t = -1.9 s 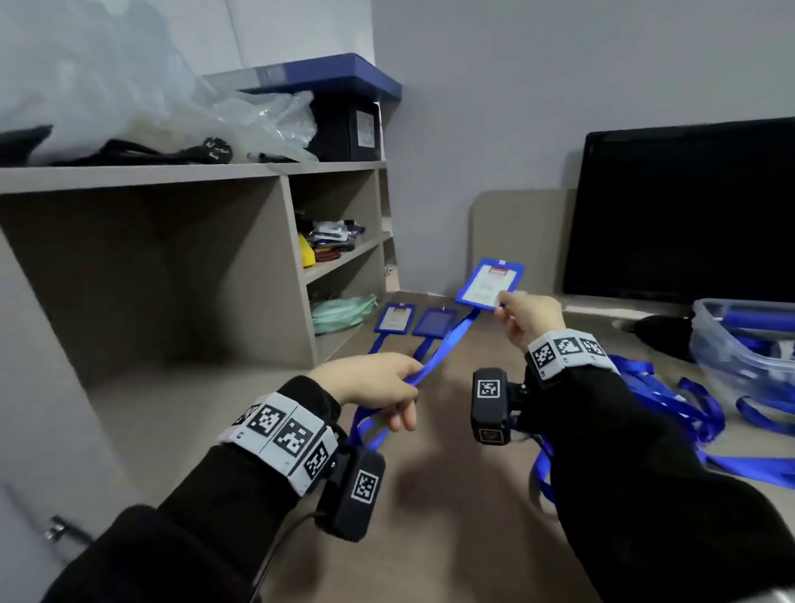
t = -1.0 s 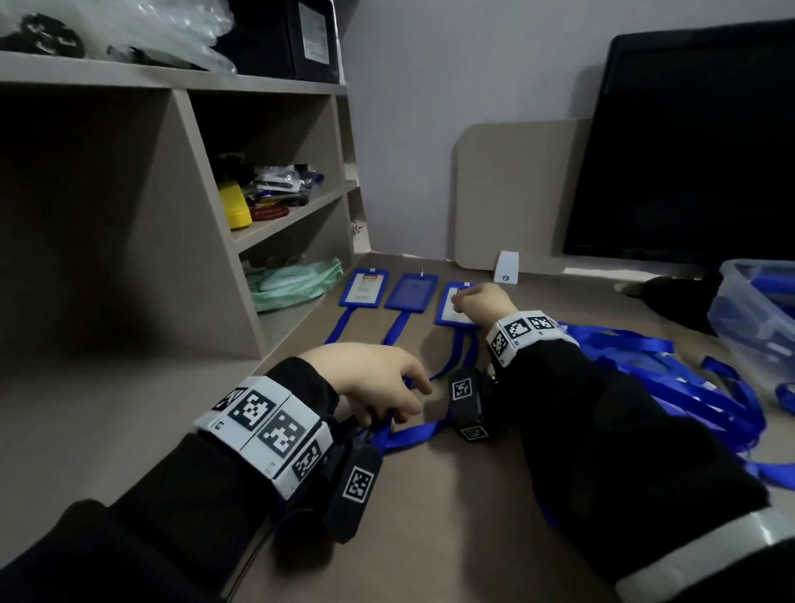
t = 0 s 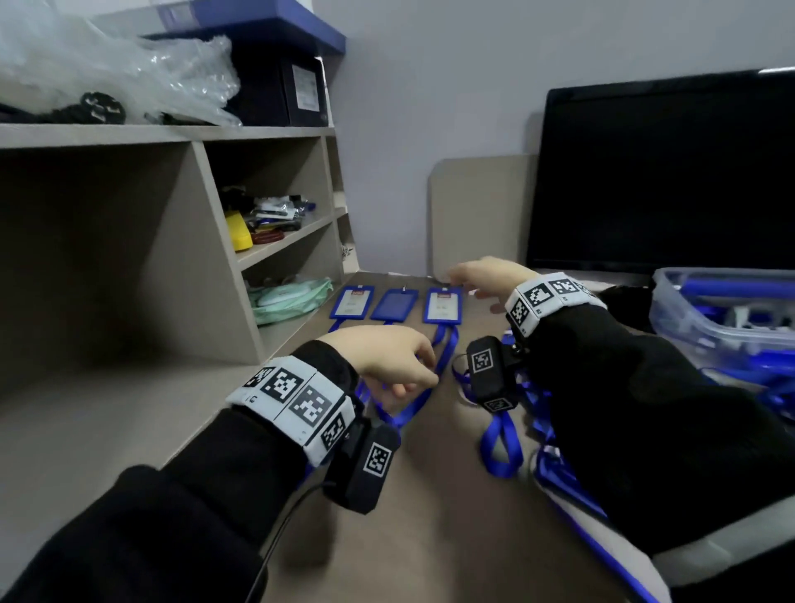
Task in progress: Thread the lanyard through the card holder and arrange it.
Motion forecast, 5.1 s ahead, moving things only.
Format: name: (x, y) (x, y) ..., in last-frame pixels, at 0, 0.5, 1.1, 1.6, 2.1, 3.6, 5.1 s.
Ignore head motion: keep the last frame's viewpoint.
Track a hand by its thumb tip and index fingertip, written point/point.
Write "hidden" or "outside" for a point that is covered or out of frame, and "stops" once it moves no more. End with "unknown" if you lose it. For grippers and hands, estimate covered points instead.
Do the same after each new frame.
empty blue card holder: hidden hidden hidden hidden (549, 297) (640, 309) (741, 267)
blue lanyard with white plastic clip: hidden hidden hidden (553, 342) (586, 280) (581, 325) (632, 262)
left hand: (434, 375)/(437, 366) (526, 368)/(529, 359) (530, 336)/(509, 324) (520, 348)/(505, 346) (567, 238)/(563, 257) (626, 244)/(625, 247) (637, 264)/(619, 284)
right hand: (452, 273)/(455, 280) (545, 295)/(536, 305) (589, 323)/(581, 333) (597, 305)/(585, 316) (610, 274)/(591, 268) (627, 248)/(620, 261) (755, 195)/(715, 230)

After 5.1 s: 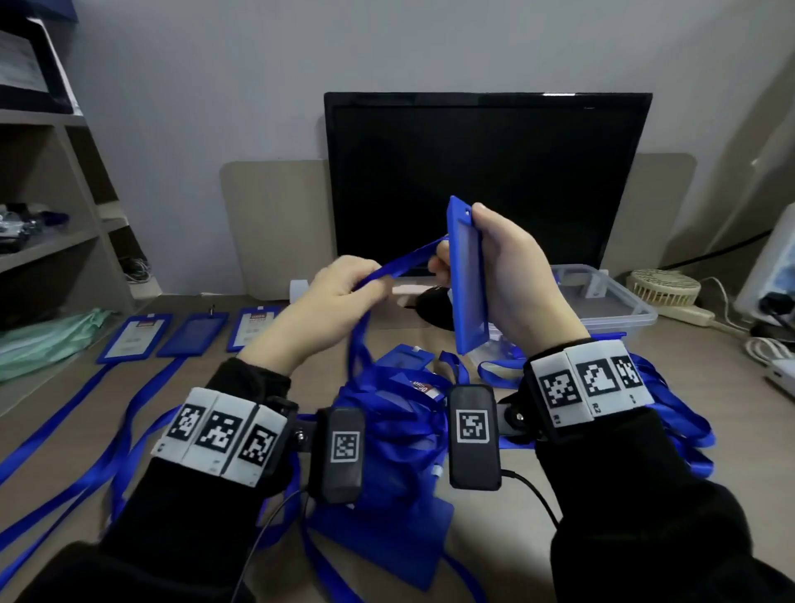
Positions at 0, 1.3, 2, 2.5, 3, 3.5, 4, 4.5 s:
empty blue card holder: (467, 275) (636, 283) (605, 279) (589, 285) (651, 273) (629, 261) (484, 281) (424, 281)
blue lanyard with white plastic clip: (379, 276) (591, 280) (548, 305) (548, 305) (548, 305) hidden hidden hidden
blue lanyard with metal hook: hidden hidden (544, 369) (588, 220) (550, 209) (556, 296) (448, 318) (374, 315)
left hand: (391, 276)/(386, 296) (584, 281)/(585, 284) (513, 392)/(508, 399) (578, 202)/(611, 181) (502, 155)/(509, 139) (491, 239)/(490, 258) (449, 354)/(446, 341) (343, 334)/(343, 326)
right hand: (469, 206)/(442, 240) (653, 244)/(637, 254) (620, 230)/(597, 245) (599, 249)/(553, 262) (672, 232)/(646, 242) (629, 203)/(624, 234) (470, 213)/(471, 250) (427, 232)/(407, 253)

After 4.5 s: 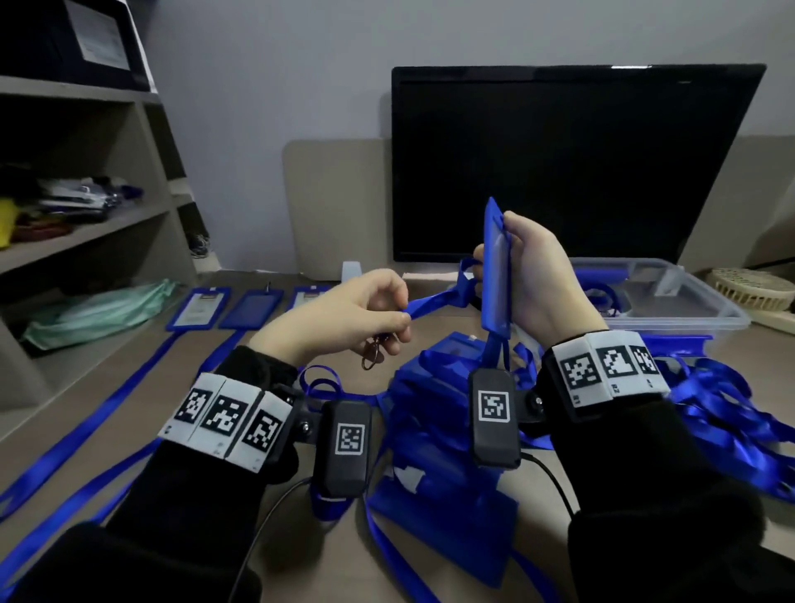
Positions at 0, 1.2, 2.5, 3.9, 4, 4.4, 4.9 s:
empty blue card holder: (496, 267) (480, 316) (477, 296) (434, 304) (410, 282) (332, 134) (155, 7)
blue lanyard with metal hook: (441, 300) (384, 342) (363, 356) (375, 354) (372, 345) (376, 303) (48, 336)
left hand: (409, 317)/(409, 309) (398, 270)/(409, 280) (390, 257)/(404, 281) (405, 260)/(411, 255) (383, 234)/(393, 231) (332, 176)/(344, 159) (73, 209)/(122, 211)
right hand: (504, 214)/(481, 236) (472, 248)/(465, 262) (472, 254)/(468, 263) (437, 265)/(409, 264) (422, 275)/(396, 282) (377, 183)/(351, 177) (228, 116)/(203, 120)

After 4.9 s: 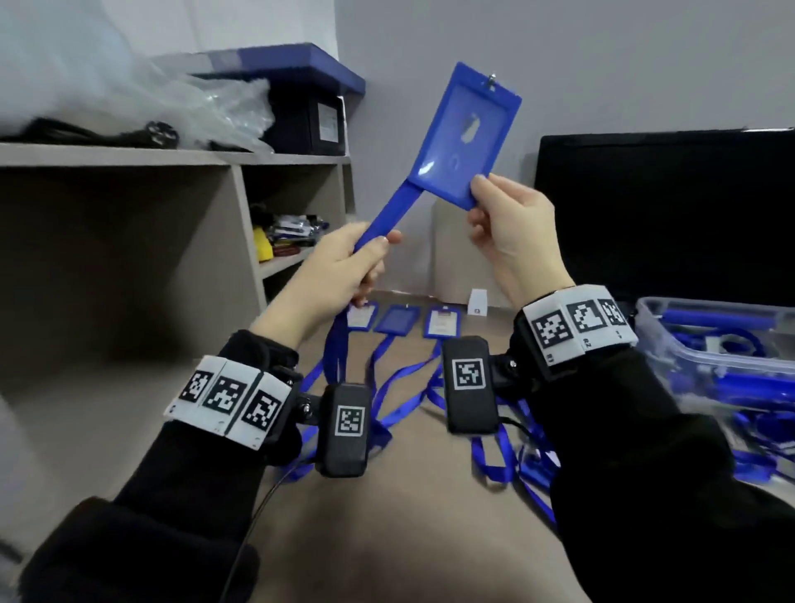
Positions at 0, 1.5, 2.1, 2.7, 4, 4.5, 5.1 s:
empty blue card holder: (465, 135) (331, 342) (344, 339) stops
blue lanyard with metal hook: (342, 311) (282, 432) (290, 394) stops
empty blue card holder: hidden hidden hidden hidden (590, 291) (600, 316) (608, 324)
blue lanyard with white plastic clip: hidden hidden hidden hidden (574, 363) (552, 356) (547, 353)
left hand: (383, 238)/(402, 240) (245, 438)/(273, 426) (344, 367)/(353, 351) (554, 381)/(546, 369) (592, 254)/(578, 255) (601, 288)/(604, 303) (596, 268)/(602, 308)
right hand: (469, 185)/(462, 189) (342, 350)/(342, 347) (380, 308)/(385, 308) (551, 324)/(549, 330) (605, 279)/(587, 272) (597, 278)/(589, 295) (594, 281)/(586, 309)

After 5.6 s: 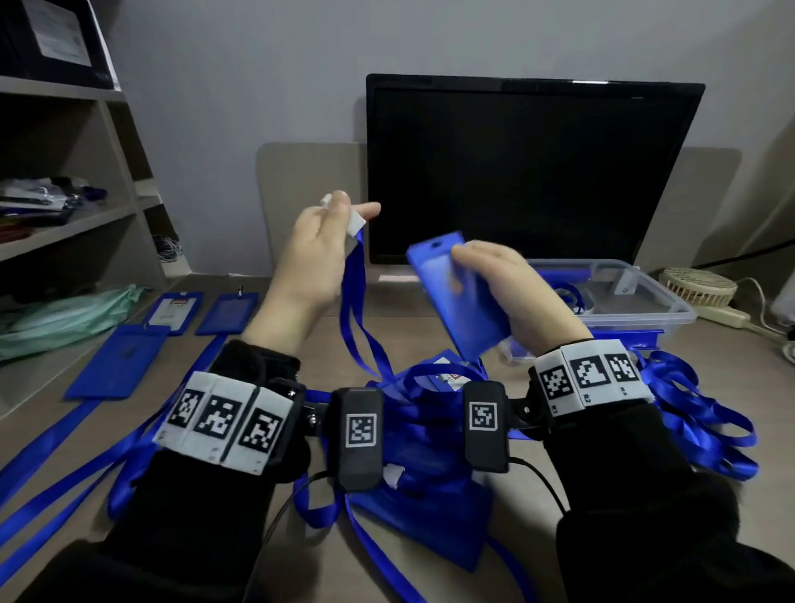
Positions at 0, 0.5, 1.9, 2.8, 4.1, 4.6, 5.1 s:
empty blue card holder: (458, 296) (453, 272) (689, 253) (731, 240) (596, 240) (440, 266) (427, 306)
blue lanyard with white plastic clip: (354, 305) (397, 250) (580, 239) (607, 301) hidden hidden hidden
blue lanyard with metal hook: hidden hidden hidden (613, 386) (550, 285) (390, 320) (382, 324)
left hand: (337, 190)/(380, 212) (317, 171)/(334, 143) (517, 226)/(540, 229) (614, 359)/(621, 374) (519, 170)/(535, 142) (391, 239)/(387, 196) (370, 237)/(368, 196)
right hand: (450, 250)/(447, 277) (445, 247)/(434, 268) (679, 243)/(652, 236) (727, 222)/(718, 225) (603, 205)/(572, 212) (443, 220)/(435, 241) (407, 234)/(402, 270)

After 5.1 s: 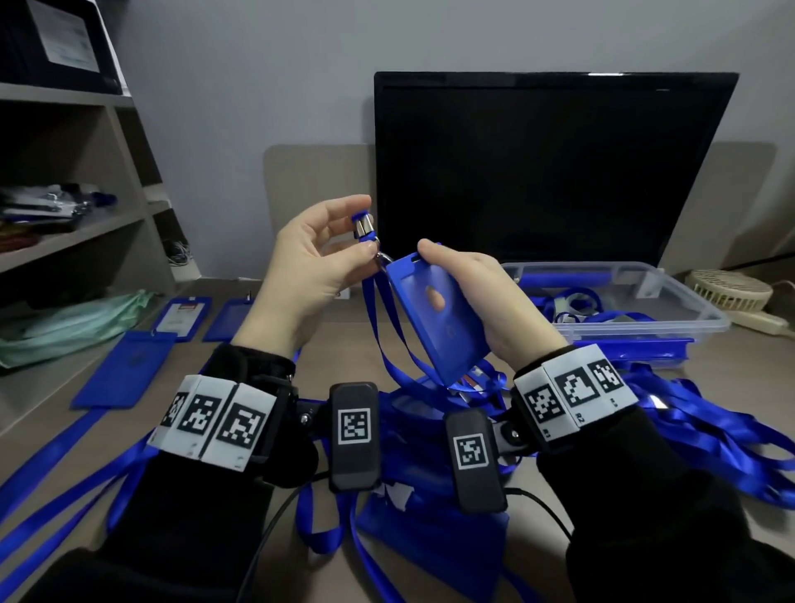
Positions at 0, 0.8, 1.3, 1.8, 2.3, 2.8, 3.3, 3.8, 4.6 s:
empty blue card holder: (437, 316) (454, 326) (448, 319) (453, 320) (449, 324) (439, 306) (440, 307) (452, 295) (406, 269)
blue lanyard with metal hook: (389, 336) (379, 348) (359, 361) (360, 361) (364, 369) (371, 376) (374, 376) (379, 383) (373, 378)
left hand: (376, 243)/(374, 200) (404, 269)/(421, 275) (385, 251)/(389, 282) (380, 234)/(383, 275) (391, 245)/(391, 282) (399, 249)/(410, 273) (400, 256)/(413, 278) (405, 245)/(412, 278) (413, 229)/(417, 234)
right hand: (416, 240)/(410, 278) (421, 263)/(420, 286) (438, 262)/(434, 277) (441, 264)/(446, 290) (430, 272)/(430, 301) (425, 272)/(407, 293) (423, 273)/(407, 295) (434, 268)/(428, 292) (421, 249)/(397, 260)

